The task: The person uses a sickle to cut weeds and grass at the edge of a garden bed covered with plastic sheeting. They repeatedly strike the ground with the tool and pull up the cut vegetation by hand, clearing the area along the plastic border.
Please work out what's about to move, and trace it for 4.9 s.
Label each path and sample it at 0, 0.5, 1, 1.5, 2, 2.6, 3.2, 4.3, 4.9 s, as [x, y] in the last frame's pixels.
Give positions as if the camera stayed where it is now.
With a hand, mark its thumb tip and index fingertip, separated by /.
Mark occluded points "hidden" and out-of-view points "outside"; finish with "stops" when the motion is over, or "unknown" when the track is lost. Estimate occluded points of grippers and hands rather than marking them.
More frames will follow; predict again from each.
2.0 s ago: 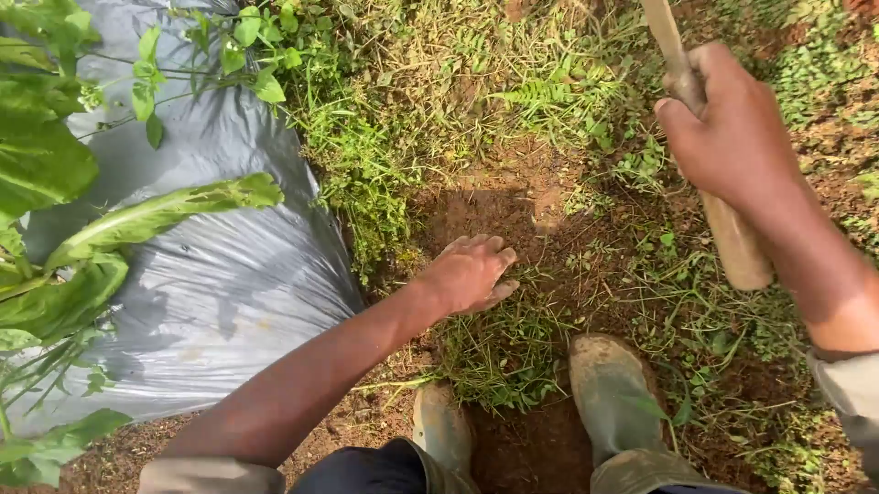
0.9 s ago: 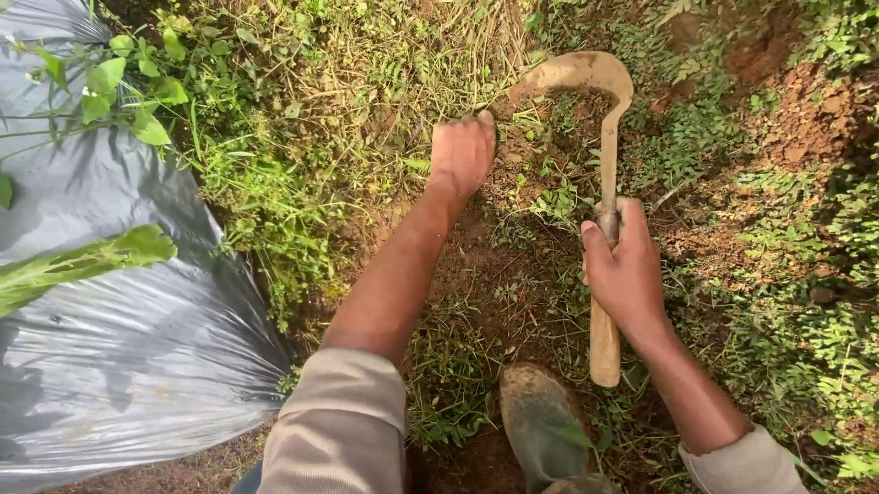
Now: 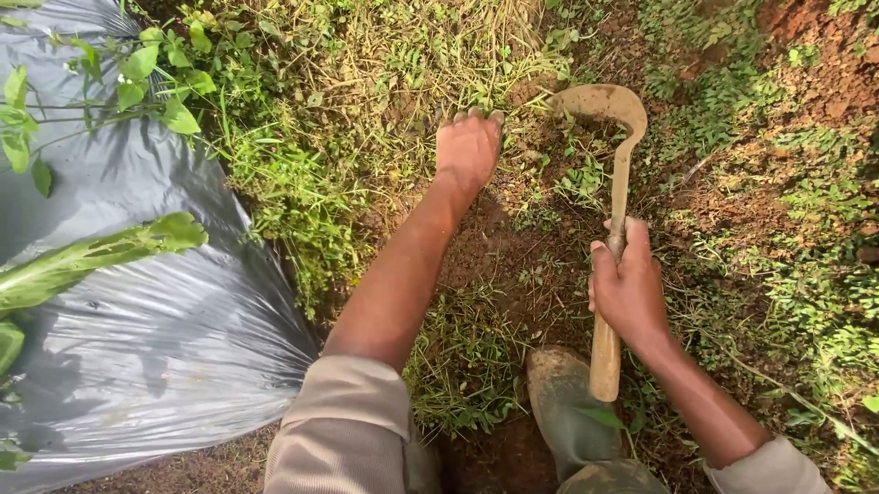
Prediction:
sickle with wooden handle: [619, 206] [645, 176] [613, 185] [605, 188] [642, 178] [605, 202] [643, 185] [615, 191] [593, 217]
left hand: [480, 144]/[485, 134] [510, 164]/[543, 127] [491, 159]/[499, 130] [476, 181]/[494, 141] [476, 176]/[491, 150] [474, 169]/[480, 154] [456, 174]/[452, 161] [469, 149]/[512, 123] [478, 162]/[482, 157]
right hand: [601, 248]/[606, 227] [617, 221]/[624, 197] [593, 225]/[600, 203] [588, 227]/[590, 210] [617, 224]/[615, 213] [597, 239]/[598, 231] [599, 234]/[598, 228] [587, 238]/[589, 233] [584, 254]/[581, 250]

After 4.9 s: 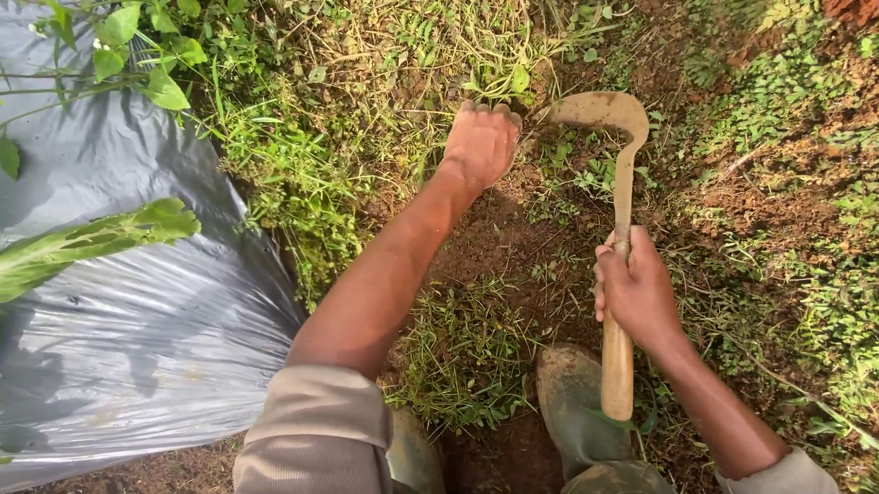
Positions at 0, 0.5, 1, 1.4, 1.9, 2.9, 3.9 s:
sickle with wooden handle: [624, 213] [655, 202] [621, 217] [618, 210] [591, 249] [669, 225] [696, 204]
left hand: [496, 147]/[499, 142] [494, 151]/[498, 142] [474, 183]/[490, 158] [465, 180]/[480, 161] [442, 206]/[464, 178] [531, 160]/[544, 142] [519, 180]/[547, 151]
right hand: [612, 252]/[607, 247] [625, 250]/[625, 252] [594, 255]/[592, 264] [591, 258]/[586, 256] [577, 283]/[570, 276] [644, 255]/[643, 258] [670, 244]/[672, 245]

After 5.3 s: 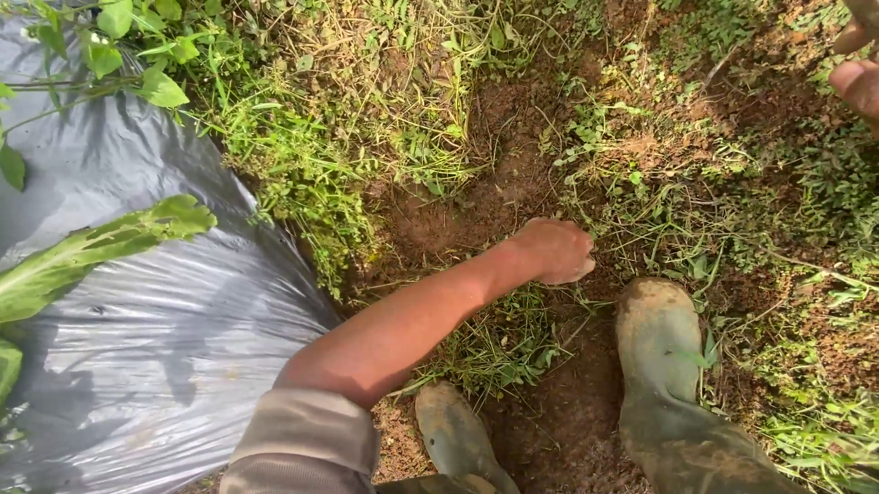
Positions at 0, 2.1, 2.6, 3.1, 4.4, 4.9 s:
sickle with wooden handle: [865, 14] hidden hidden hidden [615, 55] [641, 127]
small tuft of weeds: hidden [596, 176] [503, 161] hidden hidden hidden
left hand: [591, 265]/[565, 264] [582, 192]/[553, 198] [485, 166]/[473, 161] [513, 139]/[494, 107] [456, 139]/[453, 114] [436, 142]/[437, 114]

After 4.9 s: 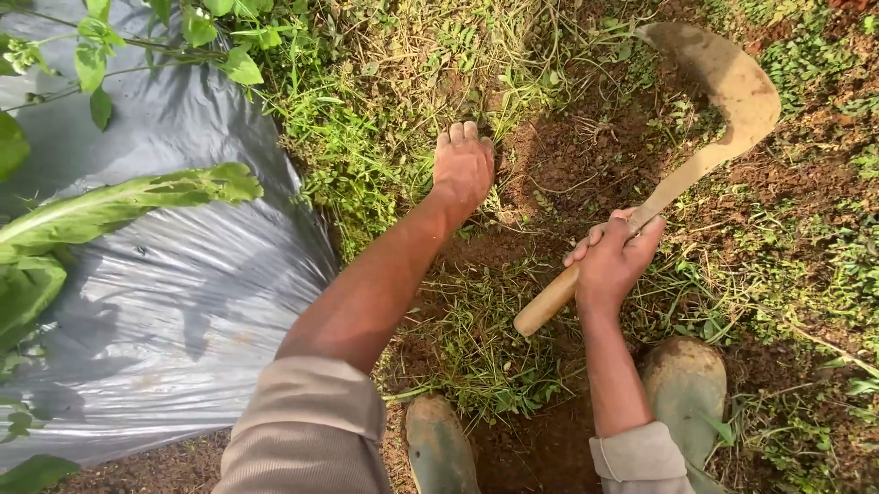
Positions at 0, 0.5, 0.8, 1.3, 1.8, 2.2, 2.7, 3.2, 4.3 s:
sickle with wooden handle: [670, 189] [607, 112] [617, 127] [623, 176] [608, 184] [624, 173] [601, 159] hidden [596, 217]
left hand: [471, 169]/[478, 144] [470, 176]/[482, 136] [515, 143]/[516, 97] [501, 133]/[502, 142] [489, 131]/[492, 147] [485, 143]/[485, 157] [513, 189]/[507, 188] [497, 216]/[495, 171] [484, 236]/[496, 205]
right hand: [613, 222]/[619, 219] [590, 143]/[584, 138] [586, 160]/[584, 155] [578, 211]/[578, 209] [572, 221]/[570, 216] [579, 215]/[577, 204] [592, 187]/[598, 184] unknown

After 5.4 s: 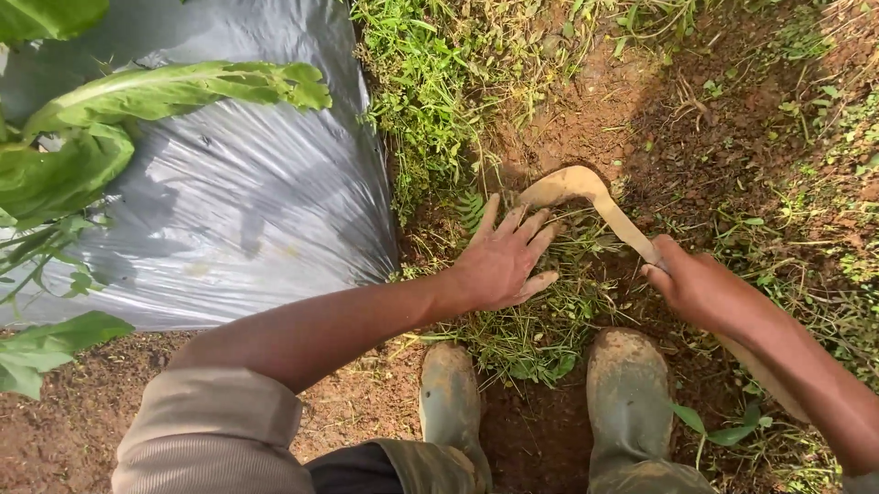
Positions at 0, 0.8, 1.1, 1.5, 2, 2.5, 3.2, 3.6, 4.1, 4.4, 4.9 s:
sickle with wooden handle: [635, 239] [637, 175] [721, 250] [751, 181] [745, 170] [712, 179] [664, 190] [668, 197] [723, 149] [688, 177] [630, 167]
left hand: [560, 274]/[554, 224] [547, 280]/[537, 227] [549, 278]/[546, 229] [579, 240]/[570, 211] [524, 157]/[573, 101] [539, 115]/[530, 129] [524, 96]/[528, 118] [518, 103]/[523, 123] [532, 107]/[532, 126] [505, 133]/[509, 150] [502, 144]/[482, 134]
right hand: [644, 270]/[649, 242] [645, 220]/[652, 216] [718, 284]/[725, 275] [731, 215]/[742, 222] [729, 196]/[731, 195] [705, 217]/[708, 200] [662, 216]/[661, 207] [660, 225]/[657, 217] [683, 194]/[688, 178] [676, 211]/[679, 200] [625, 194]/[632, 193]

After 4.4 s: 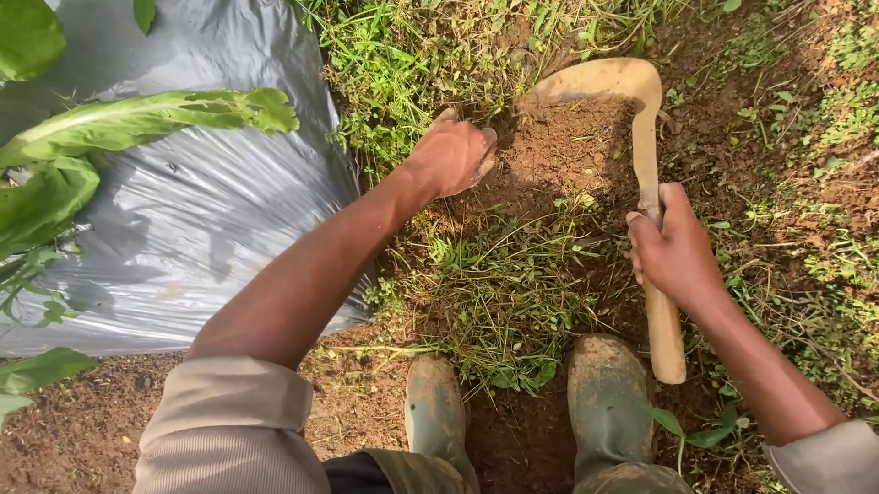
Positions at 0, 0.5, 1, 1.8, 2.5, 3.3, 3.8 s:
sickle with wooden handle: [647, 185] [592, 177] [661, 130] [664, 103] [599, 179] [597, 187] [611, 164]
left hand: [472, 148]/[478, 164] [471, 158]/[452, 148] [501, 142]/[513, 85] [495, 130]/[488, 141] [471, 155]/[497, 140] [469, 160]/[498, 131] [482, 144]/[505, 114]
right hand: [637, 219]/[640, 208] [589, 203]/[596, 201] [638, 170]/[645, 160] [629, 140]/[639, 134] [600, 196]/[605, 195] [591, 212]/[600, 215] [604, 193]/[606, 184]

